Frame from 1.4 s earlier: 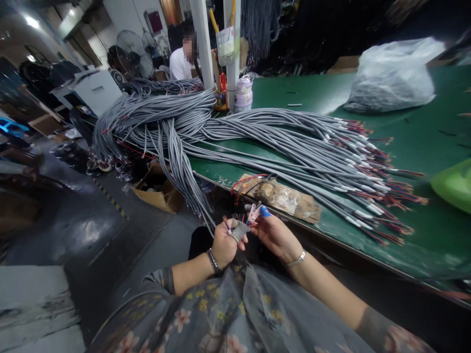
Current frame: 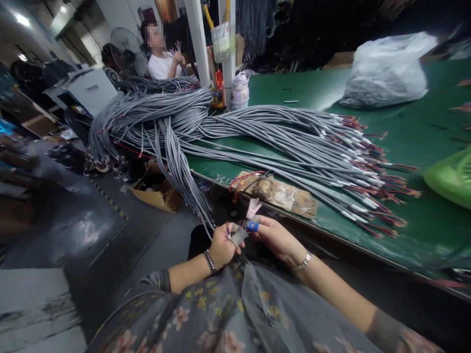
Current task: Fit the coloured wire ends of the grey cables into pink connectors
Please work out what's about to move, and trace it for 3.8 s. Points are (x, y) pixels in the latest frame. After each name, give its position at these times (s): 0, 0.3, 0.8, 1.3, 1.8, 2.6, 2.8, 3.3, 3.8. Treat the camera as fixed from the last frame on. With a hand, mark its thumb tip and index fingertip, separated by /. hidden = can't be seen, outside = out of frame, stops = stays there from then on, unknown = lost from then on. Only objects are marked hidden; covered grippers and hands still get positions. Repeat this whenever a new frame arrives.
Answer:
left hand: (251, 231)/(243, 238) (255, 234)/(245, 243) (250, 223)/(245, 233) (252, 221)/(247, 231) (251, 225)/(245, 235) (249, 231)/(246, 241) (245, 228)/(243, 238) (250, 230)/(243, 240) (246, 228)/(241, 239)
right hand: (245, 224)/(250, 229) (243, 227)/(248, 231) (257, 202)/(247, 213) (258, 200)/(249, 213) (262, 201)/(247, 211) (250, 228)/(251, 232) (253, 221)/(252, 227) (250, 228)/(249, 226) (247, 238)/(250, 238)

